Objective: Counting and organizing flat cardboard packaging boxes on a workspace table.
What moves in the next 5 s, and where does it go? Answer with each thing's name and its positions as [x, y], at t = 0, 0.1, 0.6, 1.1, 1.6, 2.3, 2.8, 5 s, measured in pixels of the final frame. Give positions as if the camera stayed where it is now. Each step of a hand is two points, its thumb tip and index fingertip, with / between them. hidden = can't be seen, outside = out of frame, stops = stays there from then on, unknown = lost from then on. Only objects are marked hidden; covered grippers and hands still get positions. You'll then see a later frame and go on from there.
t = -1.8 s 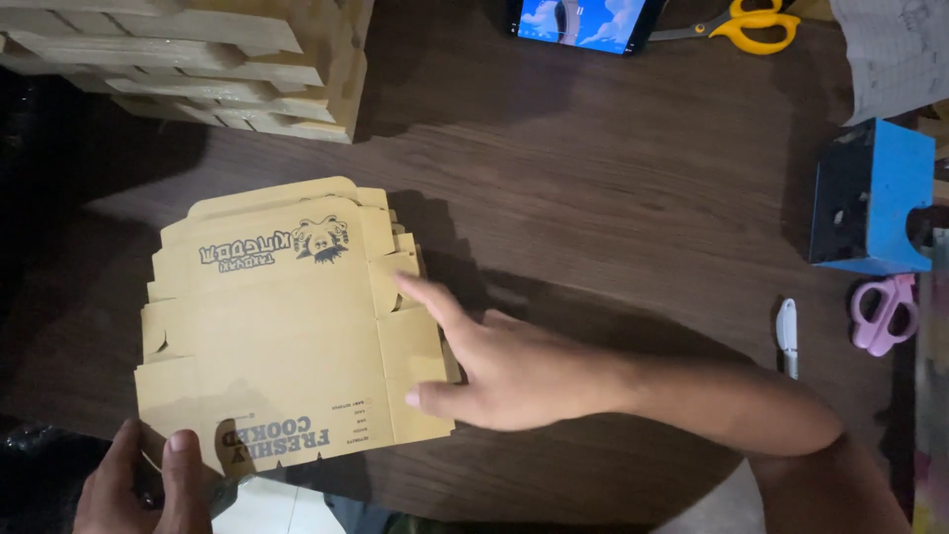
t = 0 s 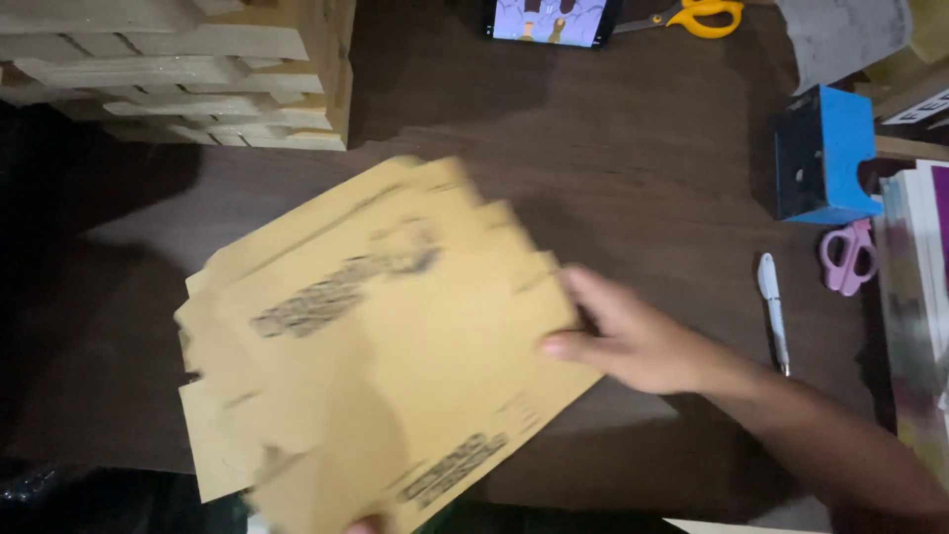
thick stack of flat printed cardboard boxes: [393, 349] [466, 324] [727, 339] [746, 381] [750, 386] [779, 366] [777, 384] outside
right hand: [546, 343]/[531, 293] [620, 343]/[603, 281] [763, 369]/[791, 330] [785, 405]/[833, 334] [803, 377]/[844, 331] [862, 365]/[948, 304] [863, 370]/[909, 326] outside

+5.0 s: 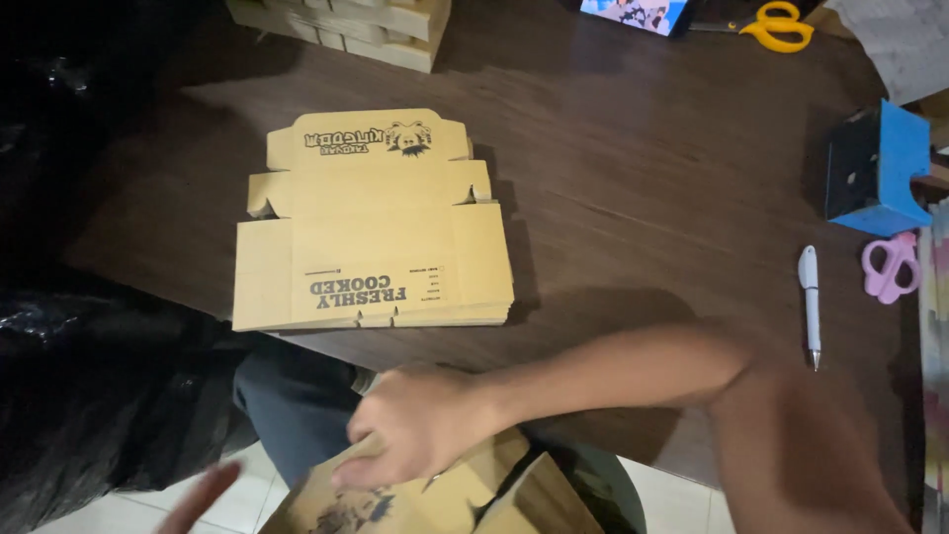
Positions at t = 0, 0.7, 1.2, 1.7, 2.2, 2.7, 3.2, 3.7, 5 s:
thick stack of flat printed cardboard boxes: [437, 497] [436, 475] [452, 495] [430, 495] [432, 490] [411, 500] outside outside outside
right hand: [340, 472]/[408, 446] [306, 479]/[370, 455] [309, 502]/[370, 465] [306, 514]/[373, 456] [325, 483]/[367, 456] [299, 490]/[321, 476] [316, 492]/[303, 476] [335, 487]/[312, 475] [339, 501]/[330, 469]

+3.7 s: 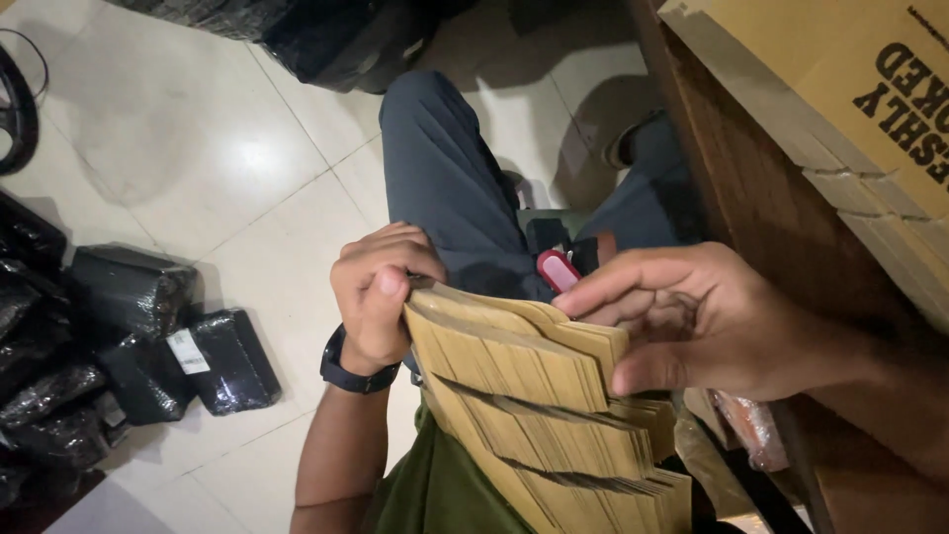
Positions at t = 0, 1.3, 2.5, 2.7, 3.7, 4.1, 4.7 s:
thick stack of flat printed cardboard boxes: [541, 408] [568, 433] [565, 439] [563, 438] [575, 454] stops
left hand: [401, 264]/[441, 292] [412, 290]/[448, 307] [421, 293]/[455, 310] [408, 306]/[478, 298] [415, 331]/[488, 305] stops
right hand: [621, 383]/[563, 310] [627, 416]/[619, 350] [621, 417]/[628, 364] [624, 396]/[610, 373] [630, 390]/[610, 352] [613, 426]/[619, 369] [620, 406]/[613, 355]

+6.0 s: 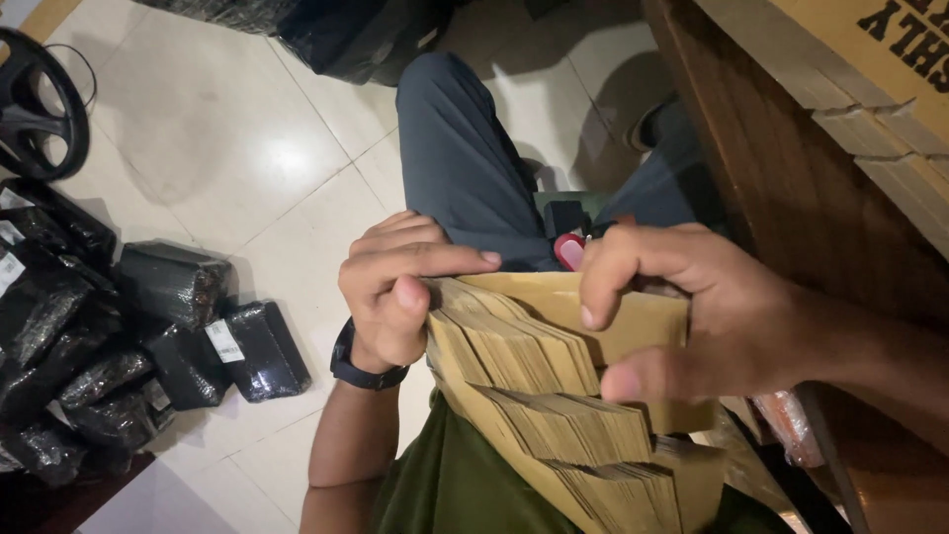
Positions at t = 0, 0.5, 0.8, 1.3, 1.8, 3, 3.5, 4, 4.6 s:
right hand: [607, 376]/[602, 331] [594, 375]/[610, 328] [604, 353]/[584, 326] [592, 377]/[590, 320] [601, 336]/[576, 304] [592, 346]/[591, 297] [582, 370]/[595, 320] [579, 366]/[594, 320] [582, 360]/[591, 313]

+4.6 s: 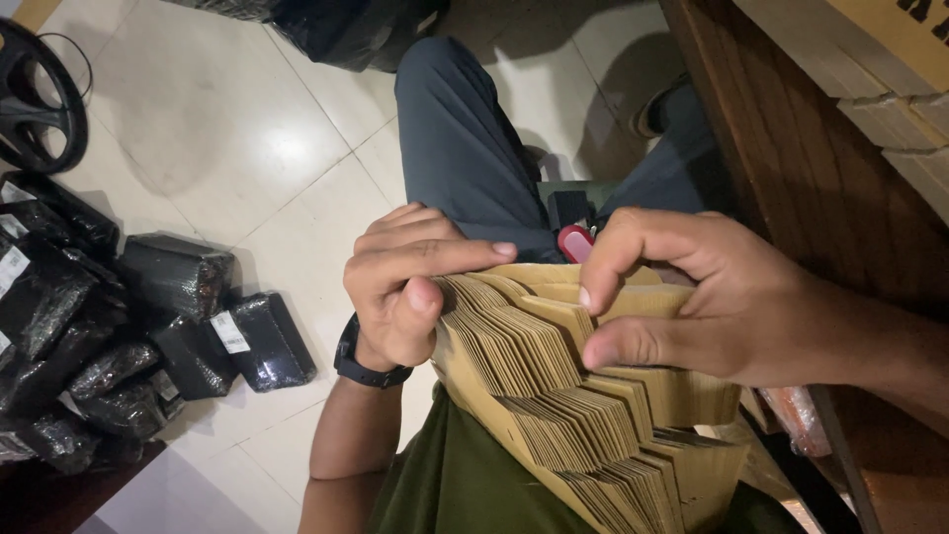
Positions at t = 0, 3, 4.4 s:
thick stack of flat printed cardboard boxes: [575, 398] outside outside
right hand: [592, 356]/[602, 306] outside outside

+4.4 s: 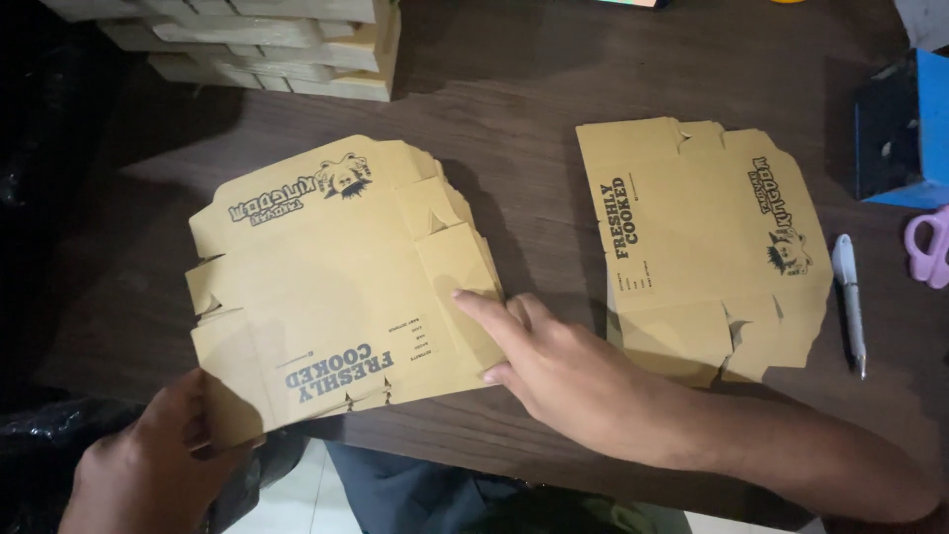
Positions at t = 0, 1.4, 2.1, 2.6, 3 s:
thick stack of flat printed cardboard boxes: [338, 282] [353, 276] [343, 272] [299, 284] [298, 335]
left hand: [248, 455]/[197, 369] [260, 406]/[207, 359] [247, 417]/[200, 359] [178, 447]/[162, 362] [234, 408]/[135, 343]
right hand: [497, 376]/[460, 294] [480, 392]/[453, 284] [462, 339]/[458, 278] [505, 380]/[485, 278] [493, 317]/[470, 229]

